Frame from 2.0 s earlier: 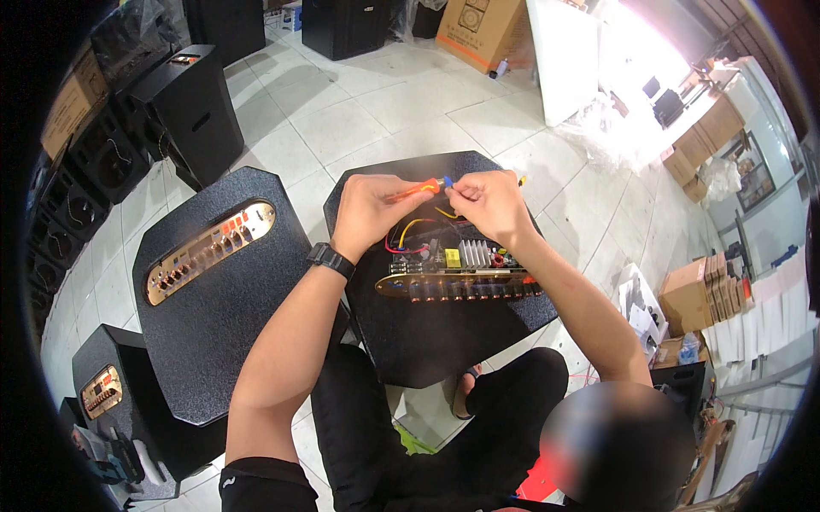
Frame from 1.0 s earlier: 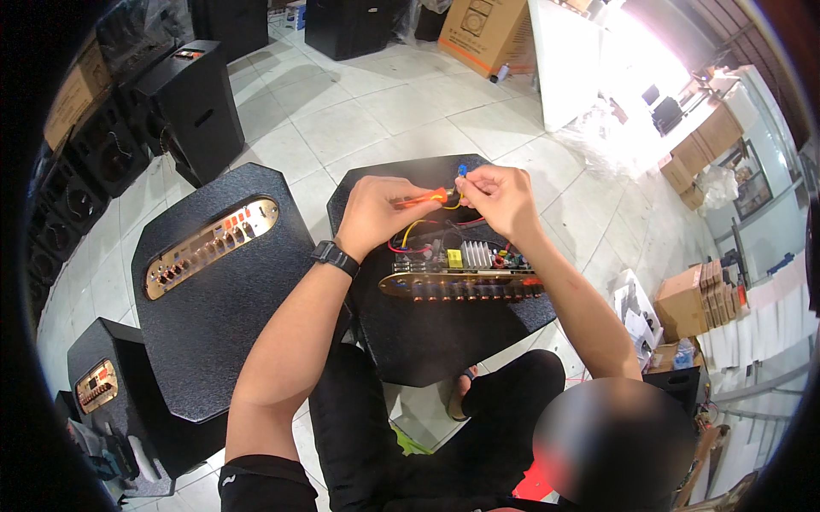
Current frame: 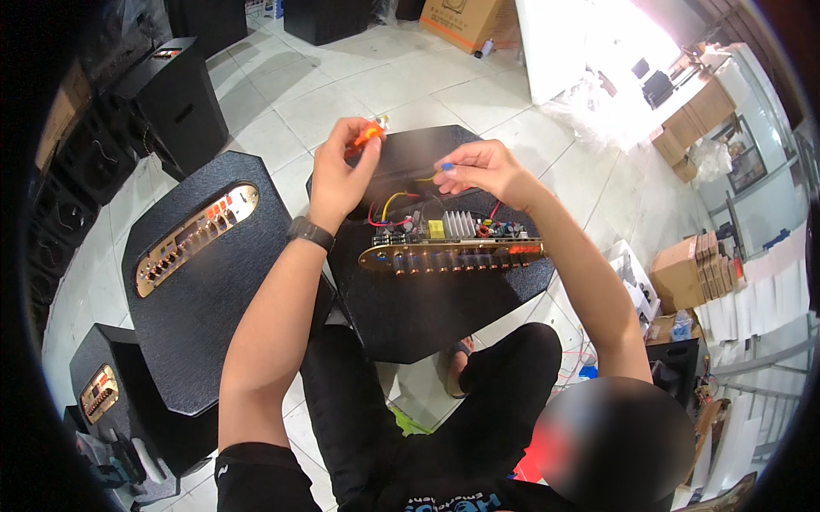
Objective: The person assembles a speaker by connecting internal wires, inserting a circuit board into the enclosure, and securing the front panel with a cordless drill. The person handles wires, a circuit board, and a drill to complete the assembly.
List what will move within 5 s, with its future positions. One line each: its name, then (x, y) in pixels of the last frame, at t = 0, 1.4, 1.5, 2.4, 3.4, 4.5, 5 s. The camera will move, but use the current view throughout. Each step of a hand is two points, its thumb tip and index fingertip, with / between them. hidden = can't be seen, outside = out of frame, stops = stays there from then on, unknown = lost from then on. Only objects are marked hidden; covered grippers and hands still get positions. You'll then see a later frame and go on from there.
orange-handled pliers: (368, 133) (109, 408) (114, 411) (124, 427) stops
amplifier circuit board with gold control panel: (448, 250) (448, 250) (448, 250) (468, 245) (429, 251) (451, 248) (454, 251)
yellow wire with blue connector: (420, 180) (422, 180) (418, 182) (422, 165) (456, 156) (464, 181) (464, 184)
short red-black board lead with yellow plug: (495, 211) (495, 211) (495, 211) (495, 211) (447, 172) (430, 183) (430, 183)
left hand: (376, 141)/(372, 128) (116, 421)/(113, 416) (114, 423)/(109, 416) (459, 273)/(438, 202) (449, 199)/(431, 192) (486, 261)/(442, 216) (485, 263)/(444, 212)
right hand: (448, 172)/(438, 167) (453, 161)/(439, 159) (456, 161)/(439, 163) (442, 153)/(431, 144) (477, 149)/(474, 140) (492, 209)/(491, 206) (497, 213)/(494, 211)

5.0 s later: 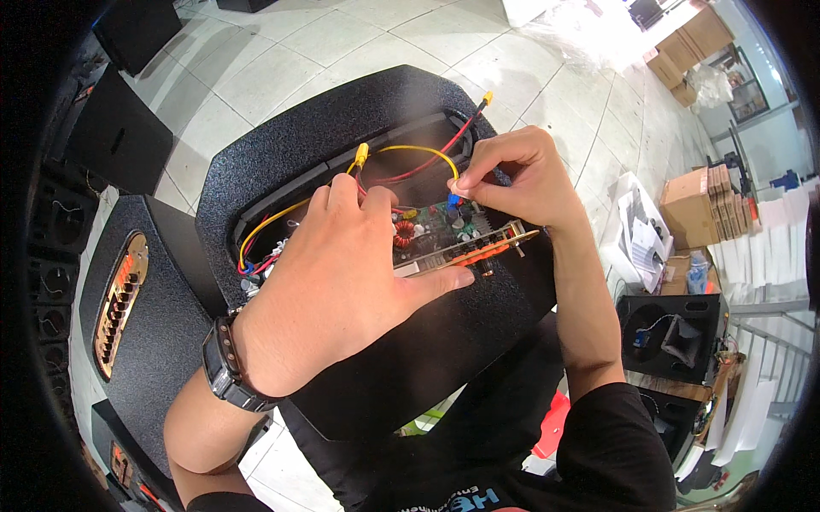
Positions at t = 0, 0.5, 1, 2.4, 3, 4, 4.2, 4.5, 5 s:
amplifier circuit board with gold control panel: (410, 253) (402, 252) (396, 250) (385, 272) stops
yellow wire with blue connector: (413, 147) (404, 148) (396, 152) (443, 167) stops
short red-black board lead with yellow plug: (360, 160) (360, 160) (360, 160) (366, 127) (360, 191) (326, 154) (319, 126) (319, 137) (338, 153)
long red-black power cable with yellow plug: (471, 120) (471, 120) (471, 120) (430, 93) (399, 148) (344, 120) (349, 114) (351, 117) (366, 141)
left hand: (450, 285)/(379, 206) (446, 282)/(370, 206) (441, 278)/(364, 202) (370, 128)/(349, 123) (351, 174)/(350, 175) (338, 128)/(331, 129) (337, 131)/(326, 128) (332, 148)/(334, 137) (338, 175)/(346, 143)
right hand: (467, 189)/(461, 187) (462, 189)/(458, 186) (459, 195)/(458, 190) (414, 103)/(424, 92) (407, 158)/(393, 143) (355, 145)/(350, 146) (357, 130)/(354, 141) (359, 122)/(357, 131) (368, 140)/(373, 148)

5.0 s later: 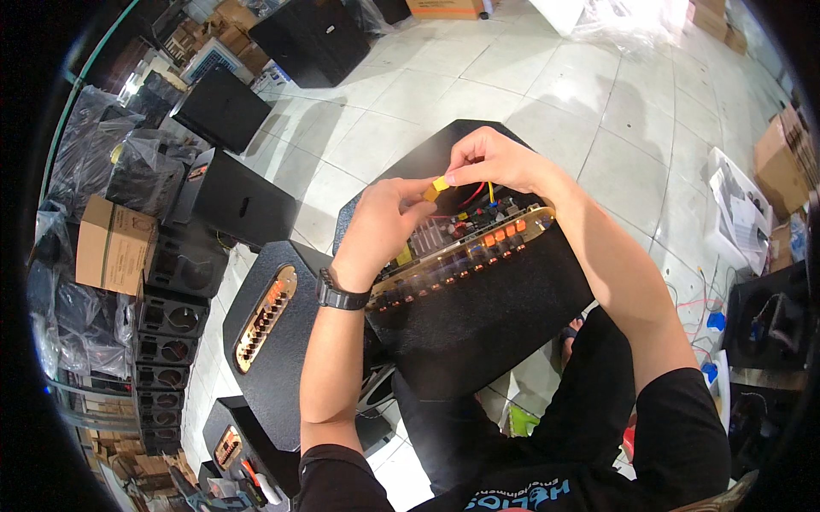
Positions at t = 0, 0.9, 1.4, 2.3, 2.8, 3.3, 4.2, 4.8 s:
amplifier circuit board with gold control panel: (456, 253) (456, 253) (456, 253) (456, 253) (456, 253) (456, 253) (440, 259) (435, 257)
left hand: (430, 209)/(432, 187) (437, 206)/(430, 193) (444, 200)/(436, 192) (445, 186)/(438, 177) (429, 189)/(418, 176) (422, 192)/(417, 177) (432, 183)/(426, 173) (390, 180)/(383, 163)
right hand: (446, 182)/(452, 187) (443, 174)/(444, 178) (446, 161)/(449, 164) (448, 155)/(471, 167) (438, 173)/(454, 179) (476, 114)/(472, 113) (535, 213)/(542, 169) (531, 212)/(538, 187)

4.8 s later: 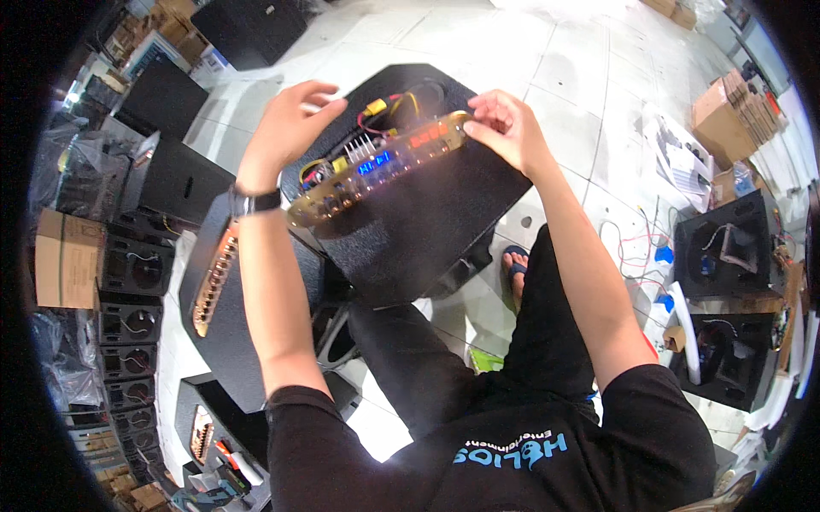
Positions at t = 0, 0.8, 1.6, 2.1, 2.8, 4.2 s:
amplifier circuit board with gold control panel: (378, 164) (368, 147) (359, 106) (357, 104) (384, 96) (392, 146)
left hand: (335, 109)/(328, 99) (276, 191)/(283, 190) (331, 178)/(301, 167) (332, 168)/(294, 154) (353, 164)/(307, 146) (368, 184)/(333, 150)
right hand: (463, 132)/(468, 112) (451, 96)/(451, 95) (406, 39)/(409, 41) (477, 197)/(502, 187) (498, 253)/(501, 255) (551, 270)/(545, 267)

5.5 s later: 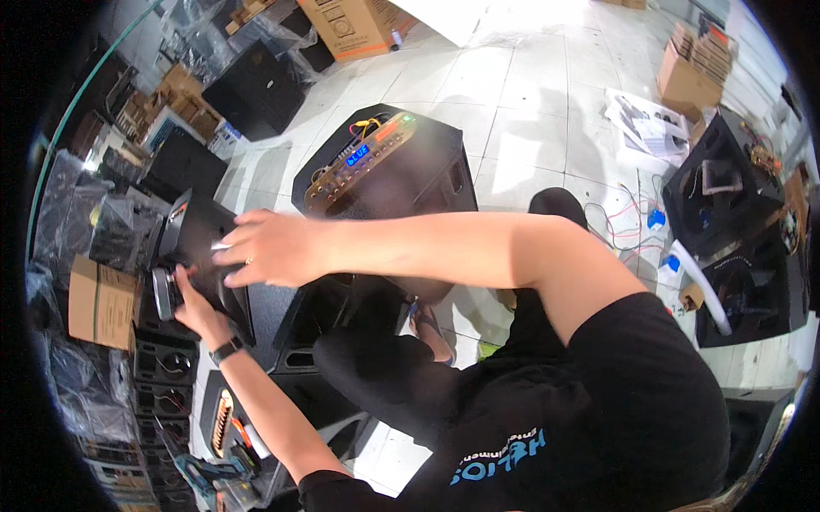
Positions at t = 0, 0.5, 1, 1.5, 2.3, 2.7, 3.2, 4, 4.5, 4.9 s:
black horn tweeter with silver magnet: (199, 284) (234, 308) (244, 301) stops
black horn tweeter: hidden hidden hidden hidden outside outside outside (342, 355) (341, 340) (336, 333)
left hand: (182, 267)/(187, 268) (222, 285)/(220, 287) (235, 282)/(230, 282) (307, 398)/(288, 399) outside outside unknown
right hand: (260, 270)/(243, 270) (406, 136)/(398, 117) (417, 121)/(408, 104) (422, 103)/(421, 83) (359, 470)/(331, 479) (551, 186)/(537, 159) (403, 388)/(363, 365) (333, 344)/(358, 321) (335, 295)/(336, 306) (324, 298)/(342, 294)

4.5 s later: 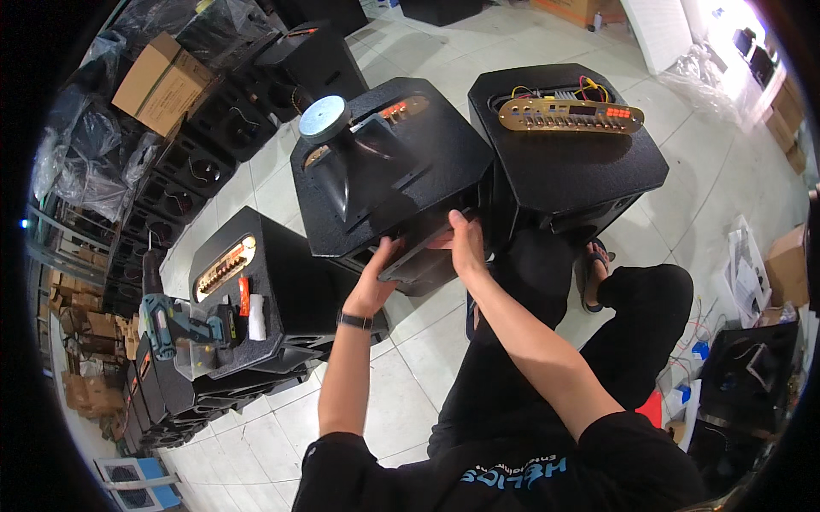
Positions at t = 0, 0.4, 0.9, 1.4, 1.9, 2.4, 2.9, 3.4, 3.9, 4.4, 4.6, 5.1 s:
amplifier circuit board with gold control panel: (570, 116) (570, 116) (570, 116) (570, 116) (570, 116) (579, 114) (583, 113) (590, 121) stops
black horn tweeter: (420, 256) (417, 245) (398, 247) (409, 244) stops
left hand: (386, 243)/(406, 240) (399, 258)/(382, 257) (384, 244)/(369, 250) (392, 248)/(377, 257) (394, 259)/(370, 260) (392, 302)/(371, 295) (519, 432)/(522, 418) (516, 434)/(514, 422) (488, 412)/(494, 406) (518, 426)/(521, 421) (525, 376)/(525, 370) (589, 211)/(589, 168)
right hand: (452, 211)/(439, 220) (435, 205)/(448, 211) (444, 197)/(446, 208) (477, 307)/(459, 280) (686, 188)/(697, 164) (624, 126)/(623, 103) (629, 121)/(629, 95) (680, 203)/(675, 175) (660, 233)/(658, 209) (606, 200)/(613, 190) (599, 188)/(614, 187) (597, 196)/(609, 183)

